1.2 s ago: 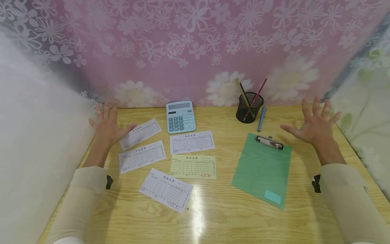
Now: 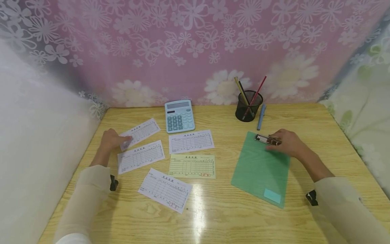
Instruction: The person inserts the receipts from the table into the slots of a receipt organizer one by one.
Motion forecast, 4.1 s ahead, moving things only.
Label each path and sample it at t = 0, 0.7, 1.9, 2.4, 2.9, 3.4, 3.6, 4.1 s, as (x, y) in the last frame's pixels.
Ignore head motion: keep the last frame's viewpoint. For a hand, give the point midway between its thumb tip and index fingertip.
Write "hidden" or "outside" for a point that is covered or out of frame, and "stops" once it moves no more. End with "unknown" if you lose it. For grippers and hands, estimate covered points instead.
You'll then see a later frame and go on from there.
white paper receipt: (140, 134) (140, 133) (134, 131) (132, 125) (150, 120) (188, 126) (200, 130) (231, 144)
left hand: (130, 140) (128, 138) (121, 128) (120, 119) (135, 111) (174, 114) (187, 118) (217, 131)

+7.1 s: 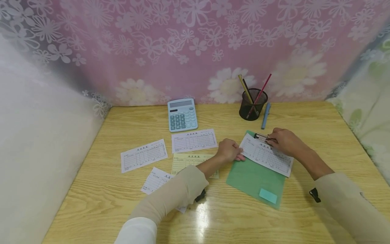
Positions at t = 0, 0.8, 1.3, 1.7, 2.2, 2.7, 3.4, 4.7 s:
left hand: (246, 151) (247, 148) (248, 145) (248, 145) (232, 137) (180, 131) (179, 143) (183, 141)

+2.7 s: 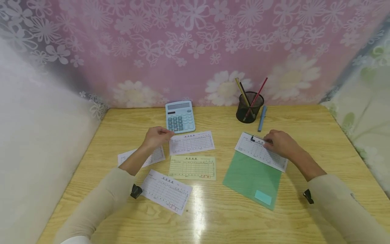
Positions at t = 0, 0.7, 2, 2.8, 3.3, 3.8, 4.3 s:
white paper receipt: (191, 143) (191, 143) (194, 142) (207, 132) (243, 143) (257, 156) (262, 156)
left hand: (178, 133) (176, 145) (181, 143) (191, 130) (225, 138) (241, 151) (245, 153)

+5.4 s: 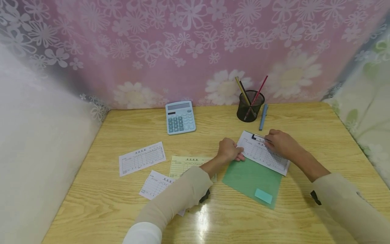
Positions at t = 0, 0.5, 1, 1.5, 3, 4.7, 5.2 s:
yellow paper receipt: (188, 163) (188, 163) (188, 163) (188, 163) (189, 170) (192, 162) (198, 158)
left hand: (246, 152) (247, 151) (247, 149) (236, 144) (179, 167) (182, 163) (188, 151)

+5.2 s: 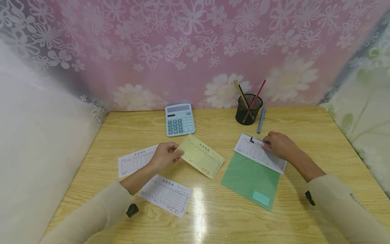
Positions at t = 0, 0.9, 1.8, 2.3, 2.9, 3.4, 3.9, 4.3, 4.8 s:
yellow paper receipt: (200, 157) (247, 154) (257, 155) (257, 156) (260, 153) stops
left hand: (188, 153) (231, 151) (242, 153) (242, 154) (243, 150) (244, 151) (245, 151) (234, 153) (172, 145)

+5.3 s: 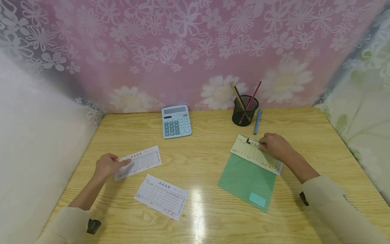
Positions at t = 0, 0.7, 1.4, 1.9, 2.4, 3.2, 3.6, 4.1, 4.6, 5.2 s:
white paper receipt: (138, 162) (136, 163) (135, 163) (134, 163) (135, 160) (166, 142) (212, 145) (236, 152) (247, 155) (255, 158)
left hand: (130, 159) (125, 166) (127, 171) (123, 169) (122, 160) (151, 140) (195, 141) (221, 147) (232, 152) (238, 155)

